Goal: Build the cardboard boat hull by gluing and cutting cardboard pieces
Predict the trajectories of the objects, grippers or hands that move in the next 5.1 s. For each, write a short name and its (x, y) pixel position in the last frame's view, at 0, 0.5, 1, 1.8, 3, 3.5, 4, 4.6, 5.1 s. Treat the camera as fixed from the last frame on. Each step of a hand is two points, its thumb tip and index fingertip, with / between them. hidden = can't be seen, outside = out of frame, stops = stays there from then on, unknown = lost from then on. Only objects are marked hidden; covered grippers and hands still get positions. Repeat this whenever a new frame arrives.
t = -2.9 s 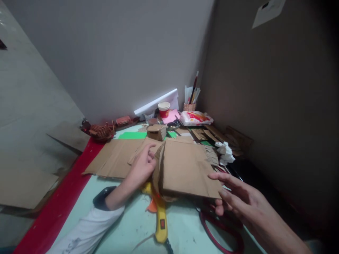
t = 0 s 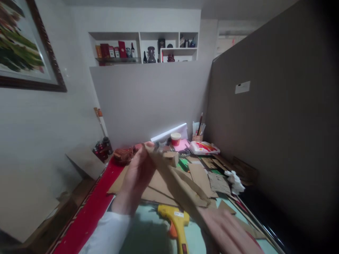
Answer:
square cardboard sheet: (172, 182) (143, 147) (145, 149) (146, 150) (144, 150) (145, 152) (147, 155) stops
oval cardboard boat hull: (192, 189) (184, 186) (200, 179) (207, 166) (162, 187) (157, 182) (160, 195) stops
long cardboard strip: hidden hidden hidden hidden (198, 238) (198, 238) (202, 224) (200, 175) (205, 175)
left hand: (150, 145)/(152, 149) (138, 147)/(138, 141) (139, 149)/(141, 143) (140, 150)/(141, 142) (140, 150)/(142, 144) (142, 150)/(145, 146) (144, 154)/(144, 146) (144, 156)/(145, 150) (144, 154)/(143, 146)

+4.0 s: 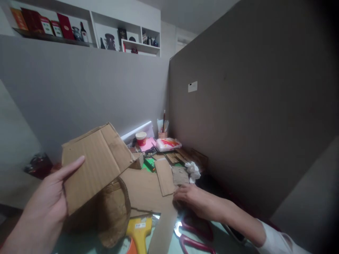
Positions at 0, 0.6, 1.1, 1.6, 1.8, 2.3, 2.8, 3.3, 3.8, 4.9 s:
long cardboard strip: (164, 227) (162, 174) (166, 173) (173, 164) (180, 155) (189, 158) stops
small rectangular cardboard piece: (165, 176) (165, 176) (165, 176) (165, 176) (165, 176) (165, 176) (165, 176) (165, 176) (165, 176) (161, 167)
grayish corrugated cardboard scrap: (180, 176) (180, 176) (180, 176) (178, 167) (185, 158) hidden hidden hidden hidden hidden
right hand: (189, 201)/(180, 209) (188, 182)/(181, 183) (169, 190)/(165, 184) (178, 180)/(177, 174) (183, 172)/(183, 167) (180, 183)/(179, 180) (177, 180)/(176, 172) (174, 177)/(173, 169) (172, 180)/(172, 172) (173, 177)/(173, 170)

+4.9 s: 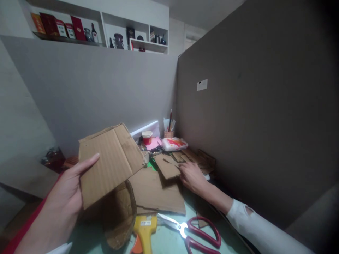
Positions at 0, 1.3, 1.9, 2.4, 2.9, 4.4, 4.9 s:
square cardboard sheet: (110, 163) hidden hidden (106, 163) (106, 161) (115, 160) (127, 164)
red-handled scissors: (188, 229) (188, 229) (188, 229) (188, 229) (188, 229) (188, 229) (172, 215)
small rectangular cardboard piece: (167, 167) (169, 170) (168, 161) (199, 160) stops
right hand: (179, 176)/(179, 170) (196, 163)/(197, 157) (180, 175)/(180, 168) (185, 183)/(184, 175) (181, 184)/(180, 178) (193, 209)/(195, 216) unknown

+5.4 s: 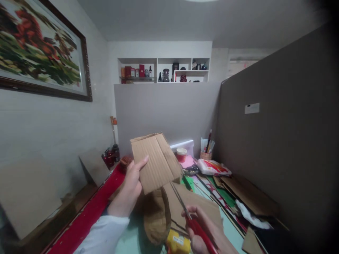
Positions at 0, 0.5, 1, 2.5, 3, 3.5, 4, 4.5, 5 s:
square cardboard sheet: (156, 162) (165, 170) (169, 169) (175, 166) (174, 167) (181, 170) (178, 171) stops
red-handled scissors: (190, 217) (184, 212) (185, 213) (190, 209) (192, 212) (196, 215) (190, 209) stops
left hand: (151, 157)/(146, 154) (160, 164)/(157, 160) (162, 164)/(159, 160) (179, 181)/(172, 169) (179, 182)/(173, 169) (186, 188)/(181, 175) (184, 187)/(179, 176) (180, 186)/(173, 173) (184, 187)/(178, 175)
right hand: (176, 235)/(177, 218) (178, 213)/(176, 210) (178, 213)/(175, 215) (184, 207)/(183, 217) (186, 210)/(189, 226) (186, 209)/(186, 212) (182, 213)/(188, 212) (185, 209)/(189, 227) (185, 208)/(191, 222)

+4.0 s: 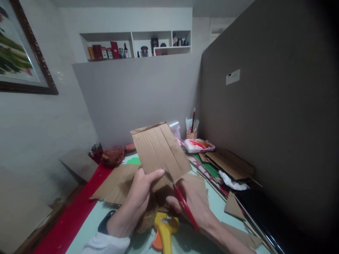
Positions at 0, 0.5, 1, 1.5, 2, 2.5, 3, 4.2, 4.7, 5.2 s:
square cardboard sheet: (160, 155) (158, 155) (159, 153) (160, 157) (158, 162) (161, 166) (161, 164) (157, 157) (164, 165) (170, 167)
left hand: (166, 171)/(162, 160) (163, 170)/(157, 159) (166, 171)/(161, 160) (163, 168)/(159, 160) (157, 163)/(152, 158) (158, 166)/(150, 159) (159, 165)/(157, 162) (156, 160)/(155, 156) (168, 167)/(166, 163) (171, 171)/(169, 162)
right hand: (167, 197)/(174, 193) (169, 192)/(175, 207) (169, 191)/(176, 203) (171, 187)/(180, 208) (169, 194)/(176, 208) (169, 192)/(184, 212) (168, 191)/(180, 212) (167, 191)/(177, 210) (168, 189)/(173, 205) (171, 192)/(178, 201)

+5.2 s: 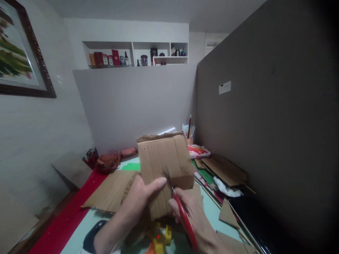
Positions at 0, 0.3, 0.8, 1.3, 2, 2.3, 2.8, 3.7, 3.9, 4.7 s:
square cardboard sheet: (165, 173) (164, 175) (161, 182) (161, 186) (164, 188) (166, 190) (165, 191) (169, 196) (167, 198) (174, 208)
red-handled scissors: (175, 194) (176, 193) (172, 198) (173, 199) (175, 197) (176, 198) (175, 197) (179, 195) (176, 197) (184, 194)
left hand: (166, 177)/(165, 168) (165, 175)/(163, 165) (157, 167)/(155, 164) (157, 166)/(158, 162) (160, 170)/(159, 164) (164, 172)/(163, 170) (155, 164)/(157, 161) (160, 168)/(163, 167) (157, 165)/(159, 161) (174, 178)/(176, 168)
right hand: (166, 199)/(173, 209) (168, 192)/(177, 214) (162, 202)/(174, 215) (164, 199)/(177, 219) (166, 198)/(180, 219) (165, 202)/(177, 216) (165, 197)/(180, 216) (167, 197)/(184, 215) (164, 202)/(182, 218) (168, 197)/(179, 208)

